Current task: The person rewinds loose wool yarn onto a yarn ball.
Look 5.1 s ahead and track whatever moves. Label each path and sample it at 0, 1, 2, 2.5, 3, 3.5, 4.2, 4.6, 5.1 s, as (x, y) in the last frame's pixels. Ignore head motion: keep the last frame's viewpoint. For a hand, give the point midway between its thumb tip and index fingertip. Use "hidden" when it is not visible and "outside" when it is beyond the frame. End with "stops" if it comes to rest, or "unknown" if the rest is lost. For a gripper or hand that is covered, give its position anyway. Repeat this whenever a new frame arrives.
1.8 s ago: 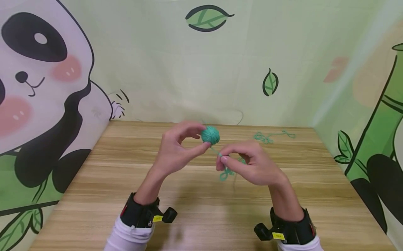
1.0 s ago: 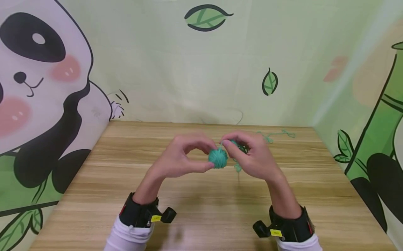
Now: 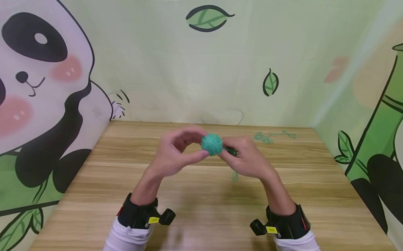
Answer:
teal yarn ball with loose strand: (212, 144) (207, 131) (215, 148) (219, 164) (218, 163) (214, 153) (207, 132) (208, 133) (211, 139)
left hand: (205, 145) (201, 133) (210, 148) (213, 161) (211, 160) (207, 152) (201, 134) (203, 134) (206, 139)
right hand: (213, 150) (210, 158) (227, 147) (230, 137) (218, 141) (213, 146) (210, 160) (211, 158) (218, 150)

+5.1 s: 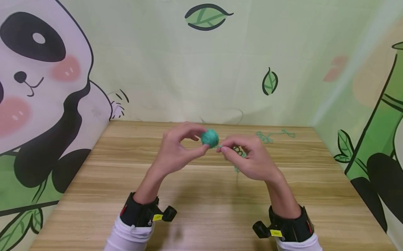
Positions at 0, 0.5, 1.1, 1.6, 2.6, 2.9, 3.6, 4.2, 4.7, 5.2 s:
teal yarn ball with loose strand: (210, 139) (215, 154) (217, 164) (216, 159) (206, 132) (207, 132) (210, 138) (217, 157) (217, 160) (214, 149)
left hand: (205, 138) (210, 152) (212, 160) (208, 156) (200, 133) (201, 133) (206, 138) (211, 155) (210, 157) (206, 149)
right hand: (217, 149) (224, 142) (217, 141) (217, 140) (207, 157) (207, 160) (216, 155) (222, 141) (216, 141) (211, 144)

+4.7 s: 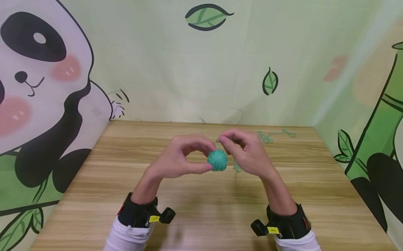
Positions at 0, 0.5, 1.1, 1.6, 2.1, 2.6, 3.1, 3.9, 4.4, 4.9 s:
teal yarn ball with loose strand: (217, 160) (214, 149) (209, 135) (209, 136) (212, 141) (215, 150) (218, 158) (216, 153) (209, 141) (204, 130)
left hand: (210, 157) (207, 149) (203, 136) (204, 137) (208, 141) (210, 150) (212, 156) (208, 152) (202, 140) (199, 132)
right hand: (217, 141) (212, 144) (210, 153) (210, 155) (219, 149) (226, 141) (226, 137) (213, 142) (213, 147) (209, 158)

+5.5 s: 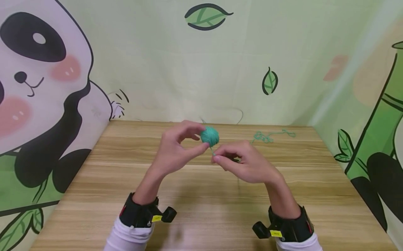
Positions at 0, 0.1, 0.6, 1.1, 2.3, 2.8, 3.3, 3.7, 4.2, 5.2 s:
teal yarn ball with loose strand: (210, 137) (210, 138) (216, 151) (219, 166) (211, 145) (206, 133) (207, 133) (209, 135) (211, 138) (218, 156)
left hand: (205, 137) (206, 138) (210, 151) (212, 162) (205, 144) (200, 135) (201, 134) (204, 137) (206, 138) (210, 154)
right hand: (212, 160) (213, 158) (222, 144) (220, 138) (215, 139) (206, 156) (208, 157) (211, 154) (217, 147) (219, 138)

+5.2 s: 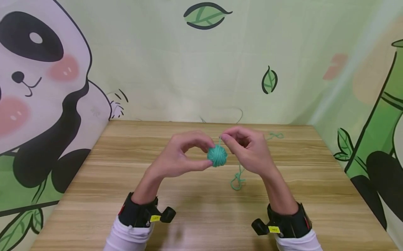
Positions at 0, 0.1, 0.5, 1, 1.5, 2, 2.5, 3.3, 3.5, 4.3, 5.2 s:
teal yarn ball with loose strand: (217, 155) (217, 155) (215, 148) (210, 139) (209, 136) (210, 136) (208, 135) (214, 145) (216, 151) (215, 145) (209, 134)
left hand: (210, 154) (209, 154) (208, 144) (207, 139) (207, 137) (205, 136) (205, 134) (211, 145) (214, 150) (209, 146) (205, 135)
right hand: (219, 138) (218, 138) (216, 139) (211, 147) (211, 152) (211, 149) (209, 151) (219, 143) (220, 140) (215, 139) (209, 154)

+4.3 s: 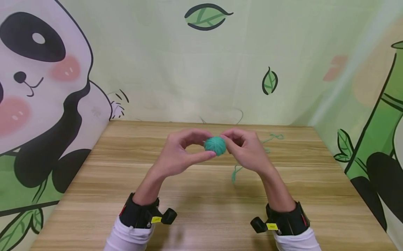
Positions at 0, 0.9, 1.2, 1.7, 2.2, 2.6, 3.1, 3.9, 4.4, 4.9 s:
teal yarn ball with loose strand: (215, 146) (209, 135) (210, 135) (211, 139) (214, 146) (217, 153) (218, 155) (211, 137) stops
left hand: (210, 146) (206, 135) (206, 136) (208, 139) (212, 147) (214, 153) (212, 154) (206, 138) (205, 136) (207, 139)
right hand: (216, 139) (210, 155) (211, 153) (216, 145) (223, 143) (222, 138) (220, 138) (212, 150) (210, 154) (213, 148)

